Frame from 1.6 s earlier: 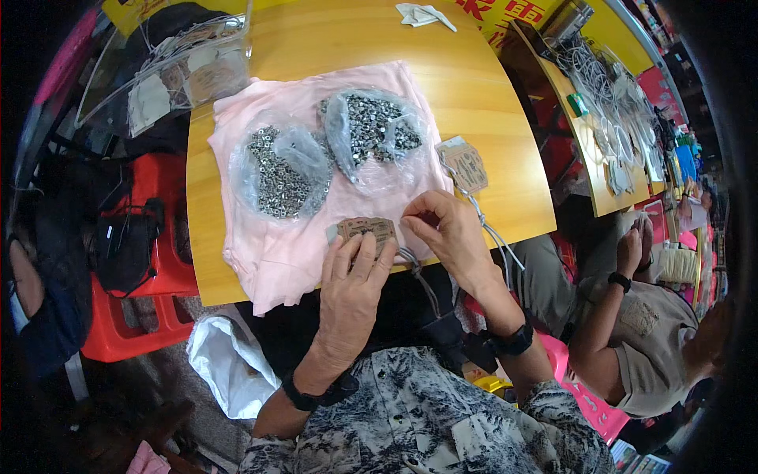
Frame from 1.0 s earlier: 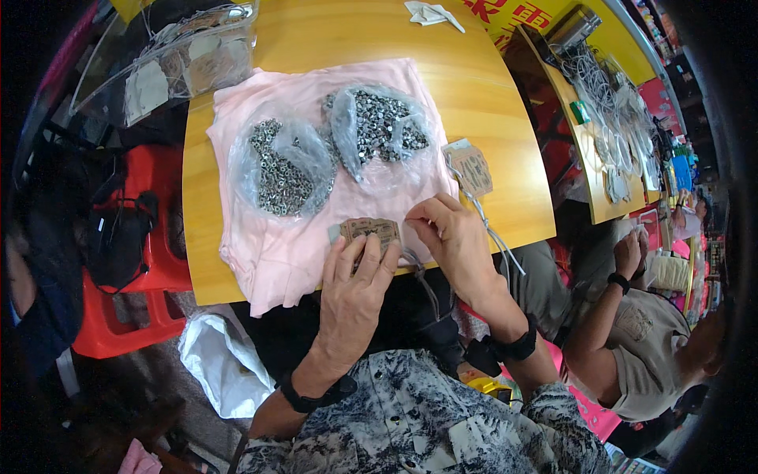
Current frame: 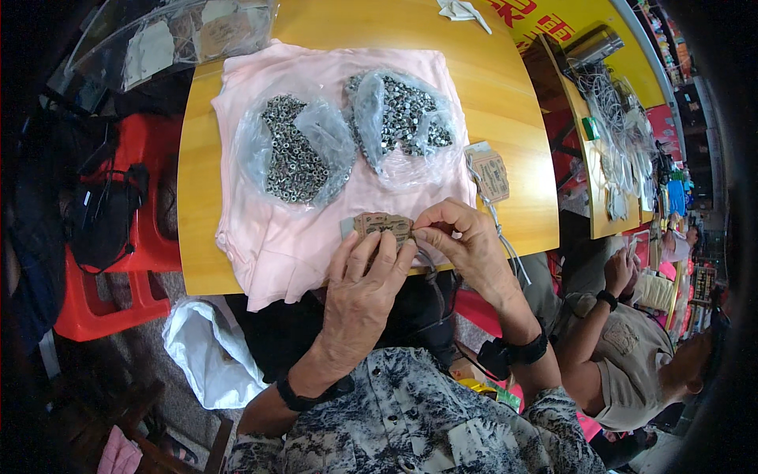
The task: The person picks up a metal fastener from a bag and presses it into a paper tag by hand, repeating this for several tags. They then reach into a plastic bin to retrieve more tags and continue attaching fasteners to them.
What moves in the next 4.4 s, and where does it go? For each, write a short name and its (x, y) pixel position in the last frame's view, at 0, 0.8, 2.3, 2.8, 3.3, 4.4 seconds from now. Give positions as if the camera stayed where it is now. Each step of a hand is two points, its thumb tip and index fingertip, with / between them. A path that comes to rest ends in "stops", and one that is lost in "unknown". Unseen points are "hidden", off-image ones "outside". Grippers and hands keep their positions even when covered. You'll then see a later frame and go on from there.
small metal fastener: hidden hidden hidden hidden (389, 149) (416, 205)
right hand: (419, 234)/(422, 227) (421, 235)/(428, 231) (373, 156)/(389, 158) (376, 143)/(383, 147) (395, 159)/(400, 151) (427, 214)/(428, 197)

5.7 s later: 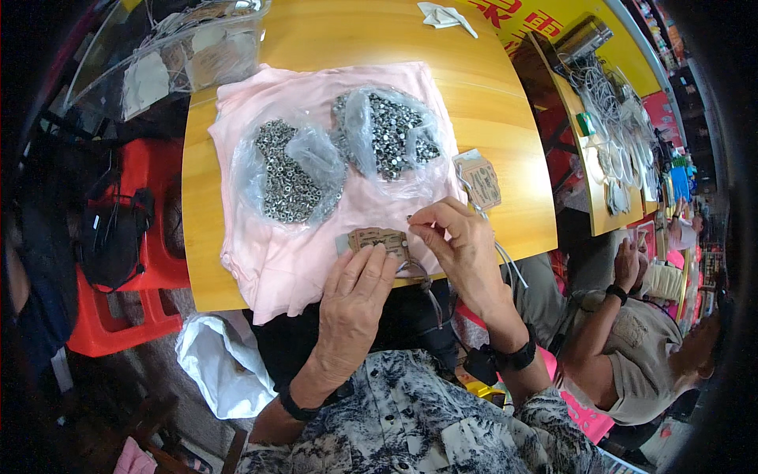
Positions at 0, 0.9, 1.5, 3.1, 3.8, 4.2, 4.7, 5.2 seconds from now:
small metal fastener: (409, 218) (383, 232) hidden hidden hidden hidden hidden hidden
right hand: (418, 229)/(419, 222) (393, 232)/(397, 228) (390, 232)/(397, 232) (422, 219)/(423, 214) (372, 236)/(372, 231) (371, 234)/(369, 230) (367, 238)/(382, 232) (362, 232)/(371, 225)

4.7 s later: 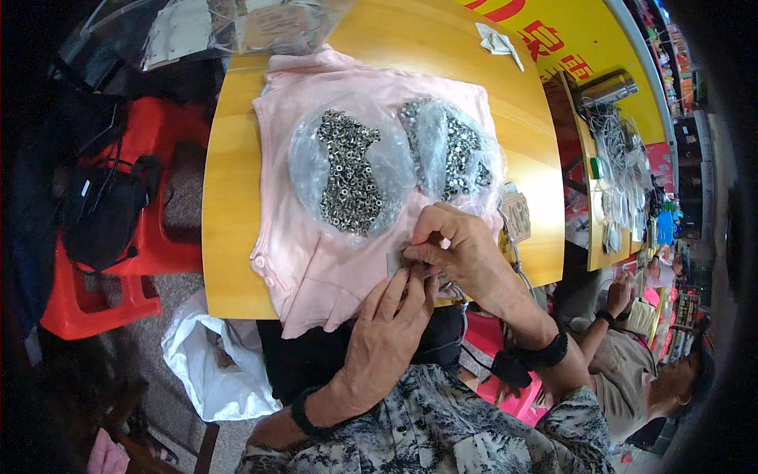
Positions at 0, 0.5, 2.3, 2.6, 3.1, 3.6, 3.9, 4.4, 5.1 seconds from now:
brown paper tag bundle with grey cord: (416, 265) (414, 265) (229, 355) hidden hidden hidden hidden hidden hidden
brown paper tag bundle with grey cord: (515, 214) (515, 214) (523, 200) (509, 226) (415, 312) (416, 305) (421, 301) (415, 301) (412, 301)
left hand: (412, 320)/(432, 281) (407, 314)/(425, 276) (205, 356)/(200, 352) (214, 339)/(217, 328) (402, 325)/(392, 298) (406, 320)/(398, 293) (410, 319)/(404, 293) (404, 315)/(400, 288) (403, 310)/(400, 286)
right hand: (411, 255)/(427, 252) (403, 247)/(414, 241) (530, 236)/(545, 213) (522, 272)/(550, 230) (454, 329)/(463, 289) (449, 306)/(457, 295) (452, 301)/(456, 294) (447, 299)/(449, 291) (445, 295)/(447, 289)

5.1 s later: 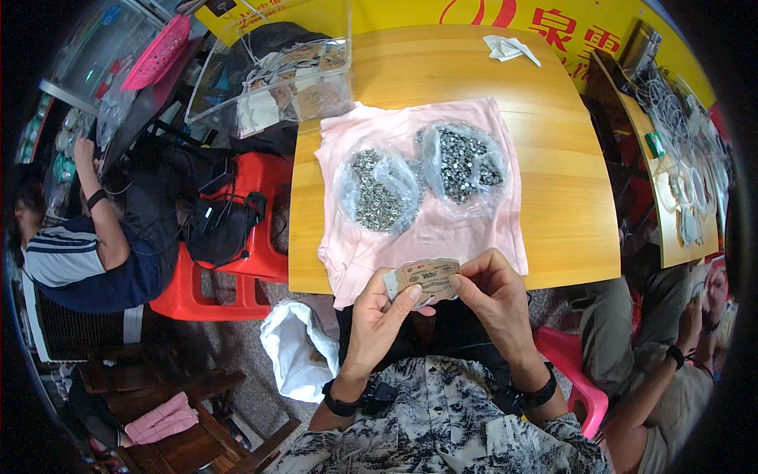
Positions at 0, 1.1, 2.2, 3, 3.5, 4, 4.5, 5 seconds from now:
brown paper tag bundle with grey cord: (424, 281) (416, 287) (404, 282) (408, 260) (407, 263) (413, 272) (403, 280) (404, 280)
left hand: (414, 287)/(419, 271) (423, 290)/(428, 274) (417, 286)/(415, 270) (418, 268)/(413, 248) (418, 269)/(410, 245) (405, 273)/(400, 251) (406, 290)/(407, 267) (413, 287)/(413, 264)
right hand: (455, 278)/(463, 276) (450, 285)/(452, 285) (468, 275)/(469, 267) (573, 372)/(549, 333) (577, 341)/(509, 309) (428, 238)/(370, 242) (416, 226)/(396, 210) (407, 229)/(404, 218)

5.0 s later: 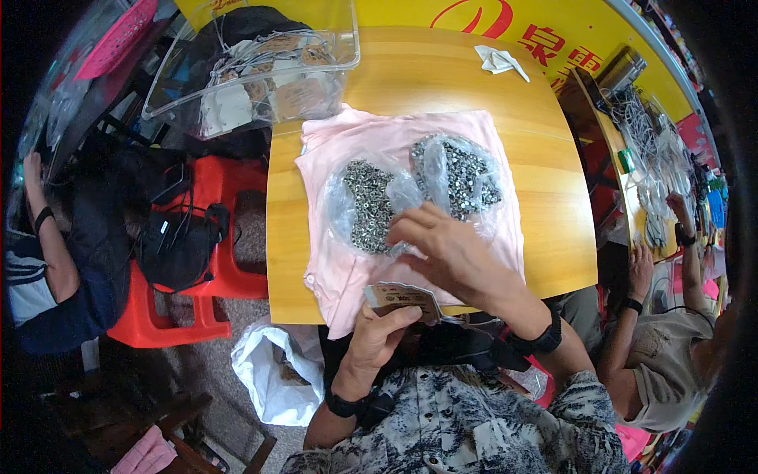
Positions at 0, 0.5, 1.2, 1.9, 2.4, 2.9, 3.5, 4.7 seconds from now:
brown paper tag bundle with grey cord: (404, 302) (405, 301) (410, 298) (415, 313) (433, 333) (431, 333) (426, 331) (393, 300)
small metal fastener: hidden hidden hidden (424, 242) (435, 253) (444, 262) (441, 263) hidden
left hand: (414, 309)/(412, 285) (414, 312)/(414, 290) (422, 308)/(421, 286) (429, 321)/(429, 301) (452, 341)/(450, 321) (448, 341)/(445, 319) (444, 340)/(441, 315) (407, 303)/(407, 288)
right hand: (406, 250)/(405, 238) (405, 236)/(411, 230) (402, 210)/(406, 206) (435, 244)/(434, 239) (456, 260)/(457, 248) (460, 269)/(461, 259) (445, 266)/(449, 259) (444, 258)/(447, 255)

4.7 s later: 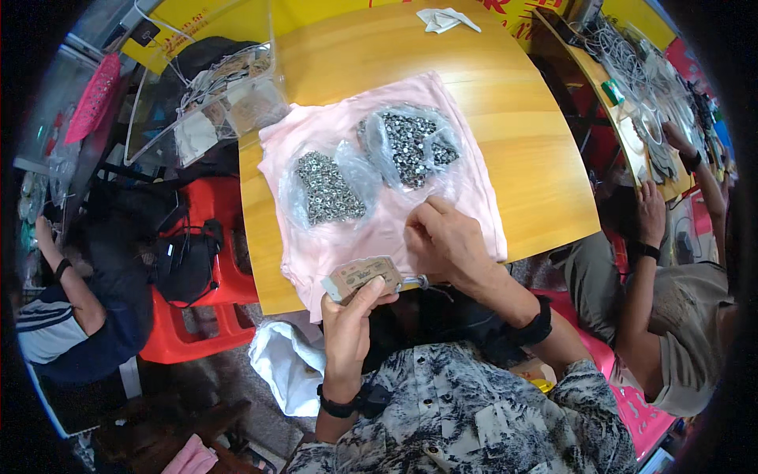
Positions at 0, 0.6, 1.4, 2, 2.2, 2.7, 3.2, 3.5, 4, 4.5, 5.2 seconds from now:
left hand: (375, 280)/(376, 265) (373, 278)/(371, 262) (375, 275)/(371, 260) (374, 275)/(371, 261) (376, 278)/(375, 264) (365, 272)/(365, 256) (354, 264)/(355, 249) unknown
right hand: (412, 229)/(416, 226) (395, 257)/(393, 262) (395, 255)/(392, 264) (397, 269)/(390, 264) (398, 268)/(394, 265) (393, 247)/(397, 255) (348, 212)/(347, 203) (354, 204)/(354, 196) (351, 197)/(353, 194) (340, 197)/(344, 194) (337, 198)/(338, 195)

